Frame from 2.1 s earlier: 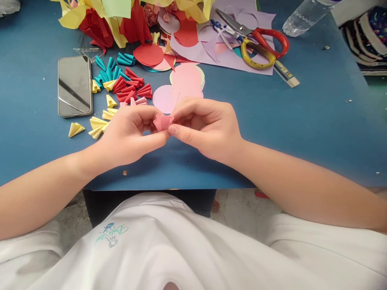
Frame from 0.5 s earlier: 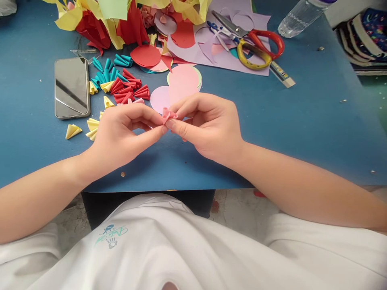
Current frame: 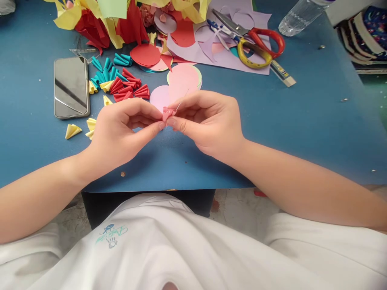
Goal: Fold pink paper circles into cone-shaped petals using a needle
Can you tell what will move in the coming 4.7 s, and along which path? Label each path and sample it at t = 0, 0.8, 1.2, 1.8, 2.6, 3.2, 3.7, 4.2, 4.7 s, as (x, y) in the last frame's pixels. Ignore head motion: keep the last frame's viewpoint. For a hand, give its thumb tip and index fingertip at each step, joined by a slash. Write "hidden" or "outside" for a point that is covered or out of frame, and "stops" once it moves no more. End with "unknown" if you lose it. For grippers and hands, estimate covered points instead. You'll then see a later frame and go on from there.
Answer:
pink paper cone petal: (169, 114) (167, 119) (168, 120) (166, 116) (166, 113) (164, 113) (163, 112) (160, 114) (161, 115)
thin metal needle: (177, 108) hidden hidden hidden (171, 108) (168, 112) (167, 119) (157, 110) (158, 112)
left hand: (166, 128)/(167, 121) (162, 126)/(173, 129) (160, 125)/(171, 132) (163, 123)/(176, 124) (160, 120)/(172, 121) (159, 119)/(169, 119) (166, 126)/(173, 105) (171, 117)/(165, 109) (173, 123)/(162, 115)
right hand: (160, 127)/(171, 114) (161, 128)/(169, 129) (158, 130)/(171, 129) (161, 127)/(165, 125) (165, 122)/(166, 119) (166, 119)/(165, 120) (167, 120)/(166, 122) (172, 119)/(163, 124) (174, 116)/(167, 124)

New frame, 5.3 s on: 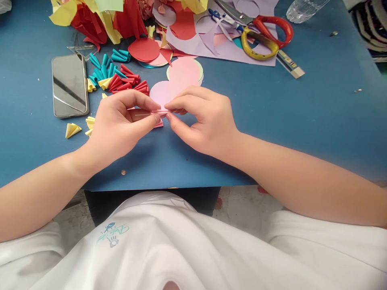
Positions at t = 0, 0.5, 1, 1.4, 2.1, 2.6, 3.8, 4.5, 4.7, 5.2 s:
pink paper cone petal: (159, 112) (155, 114) (139, 99) (145, 109) (144, 111) (146, 114) hidden hidden hidden hidden
thin metal needle: (155, 114) (152, 115) (186, 102) (164, 134) stops
pink paper cone petal: (158, 124) (158, 124) (158, 124) (158, 124) (158, 124) (152, 118) hidden hidden hidden hidden
stack of pastel paper circles: (185, 72) (185, 72) (185, 72) (185, 72) (185, 72) (185, 72) (185, 72) (183, 82) (181, 83) (180, 85)
lilac paper circle: (161, 94) (161, 94) (161, 94) (161, 94) (161, 94) (161, 94) (161, 94) (169, 89) stops
left hand: (167, 120)/(159, 114) (169, 121)/(157, 115) (141, 105)/(133, 103) (149, 108)/(147, 112) (127, 101)/(127, 100) (139, 113)/(145, 105) (140, 104)/(140, 104) (166, 123)/(170, 106) (164, 124)/(167, 107) (165, 127)/(167, 106)
right hand: (172, 112)/(165, 119) (168, 117)/(164, 124) (183, 98)/(182, 104) (169, 134)/(167, 138) (160, 141)/(154, 129) (161, 137)/(155, 131) (157, 140)/(152, 119) (175, 103)/(172, 71) (177, 110)/(171, 69) (175, 111)/(169, 74)

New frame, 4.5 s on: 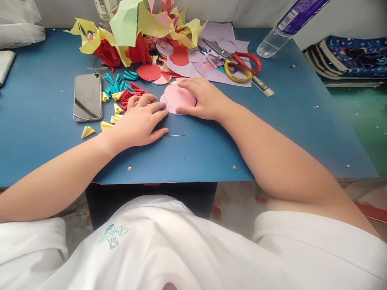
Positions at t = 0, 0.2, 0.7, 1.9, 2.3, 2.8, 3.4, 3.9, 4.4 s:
thin metal needle: (173, 135) (173, 135) (173, 135) (172, 135) (171, 131) (174, 120) stops
pink paper circle: hidden hidden hidden hidden hidden (171, 113) (163, 129) (159, 132) (160, 137)
left hand: (167, 128)/(170, 115) (165, 129)/(168, 116) (166, 131)/(168, 115) (162, 140)/(165, 140) (161, 133)/(163, 139) (155, 119)/(153, 116) (151, 132)/(152, 138) (154, 137)/(148, 144) (153, 140)/(147, 148)
right hand: (175, 113)/(172, 88) (176, 119)/(172, 87) (174, 119)/(170, 90) (174, 113)/(175, 97) (177, 105)/(178, 100) (166, 125)/(160, 115) (164, 151)/(166, 140) (167, 139)/(167, 143) (166, 148)/(163, 151)

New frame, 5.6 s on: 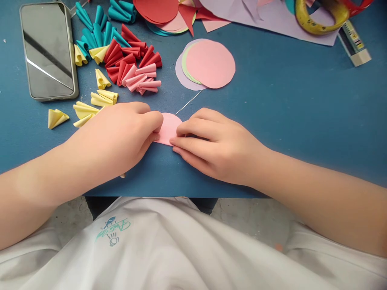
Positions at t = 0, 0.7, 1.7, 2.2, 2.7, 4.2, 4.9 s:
pink paper circle: (167, 129) (168, 129) (169, 130) (166, 129) (165, 125) (203, 120) (197, 128)
right hand: (176, 143)/(179, 152) (175, 143)/(175, 149) (181, 148)/(195, 161) (180, 150)/(191, 161) (177, 142)/(175, 137) (192, 135)/(209, 139) (186, 135)/(203, 117)

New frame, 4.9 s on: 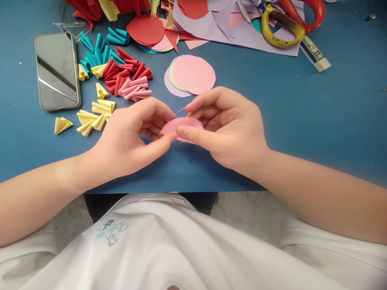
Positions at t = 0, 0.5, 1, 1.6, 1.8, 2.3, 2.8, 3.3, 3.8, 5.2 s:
pink paper circle: (182, 129) (183, 133) (184, 133) (188, 133) (184, 134) (172, 144) (170, 143) (168, 142) (167, 142) (171, 137)
left hand: (175, 139)/(176, 129) (182, 138)/(178, 130) (182, 137)/(179, 132) (174, 131)/(181, 128) (167, 129)/(177, 129) (159, 132)/(165, 138) (157, 132)/(160, 136) (153, 131)/(153, 135) (151, 130)/(147, 135) (160, 144)/(168, 128)
right hand: (174, 135)/(186, 120) (176, 131)/(179, 119) (177, 131)/(181, 122) (167, 137)/(186, 125) (169, 137)/(183, 128) (168, 140)/(171, 136) (168, 137)/(170, 139) (171, 137)/(171, 142) (163, 152)/(154, 149) (171, 140)/(167, 137)

